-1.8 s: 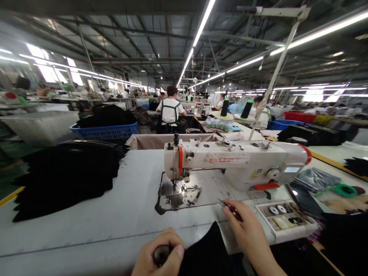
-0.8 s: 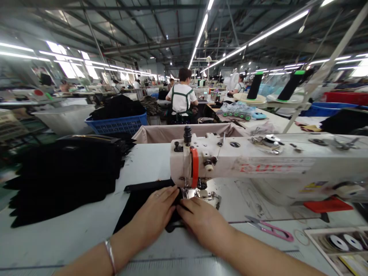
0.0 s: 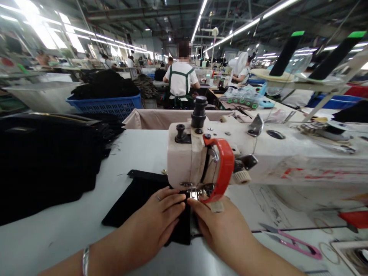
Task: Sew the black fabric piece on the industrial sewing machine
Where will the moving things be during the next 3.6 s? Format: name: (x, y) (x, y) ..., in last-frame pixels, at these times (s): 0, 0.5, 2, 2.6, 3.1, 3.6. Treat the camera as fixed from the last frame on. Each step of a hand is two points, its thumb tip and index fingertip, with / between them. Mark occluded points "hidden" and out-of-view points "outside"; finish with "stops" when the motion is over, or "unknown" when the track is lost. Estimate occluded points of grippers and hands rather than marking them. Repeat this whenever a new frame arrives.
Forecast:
left hand: (175, 219)/(189, 207) (176, 219)/(191, 210) (180, 221)/(190, 215) (177, 216)/(191, 207) stops
right hand: (201, 211)/(188, 201) (201, 211)/(188, 202) (202, 210)/(191, 203) (202, 210)/(186, 199) (202, 210)/(194, 211) (204, 216)/(187, 204)

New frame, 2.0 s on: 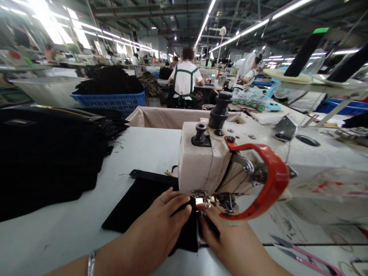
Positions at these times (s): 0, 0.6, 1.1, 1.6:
left hand: (184, 228)/(195, 221) (181, 222)/(196, 212) (183, 223)/(198, 212) (182, 220)/(197, 214)
right hand: (208, 217)/(196, 208) (208, 218)/(191, 204) (209, 217)/(199, 217) (210, 224)/(192, 209)

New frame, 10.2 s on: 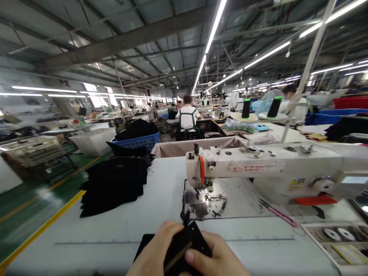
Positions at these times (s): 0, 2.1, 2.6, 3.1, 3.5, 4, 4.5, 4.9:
black fabric piece: (179, 249) (176, 258) (175, 228) (181, 218) (175, 212) stops
left hand: (178, 269)/(186, 234) (186, 244)/(187, 247) (191, 197)/(189, 199) unknown

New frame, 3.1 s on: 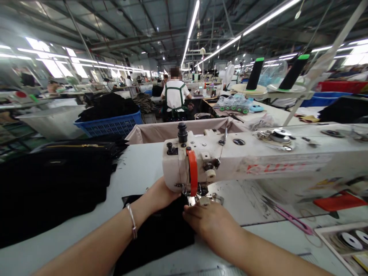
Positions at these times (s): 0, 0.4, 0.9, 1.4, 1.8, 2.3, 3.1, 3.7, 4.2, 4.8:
black fabric piece: (161, 234) (152, 225) (152, 223) (151, 224) (154, 222) (154, 213) (151, 215) (151, 208) (158, 211) (159, 210)
right hand: (190, 222)/(182, 217) (191, 226)/(181, 219) (189, 227)/(181, 220) (188, 225)/(180, 220) (226, 227)/(201, 228) (203, 213)/(201, 213) (189, 236)/(192, 243) (191, 226)/(189, 230) (191, 226)/(187, 229) (193, 233)/(193, 239)

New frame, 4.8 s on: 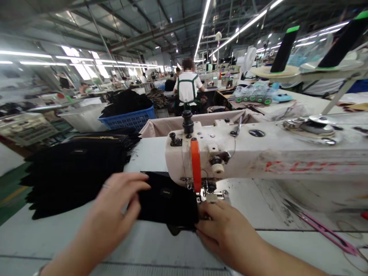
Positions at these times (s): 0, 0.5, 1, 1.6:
black fabric piece: (167, 202) (159, 200) (161, 198) (159, 185)
left hand: (141, 198)/(150, 187) (191, 222)/(199, 225) unknown
right hand: (200, 228)/(199, 234) (200, 236)/(199, 238) (206, 228)/(197, 230) (206, 218)/(194, 211)

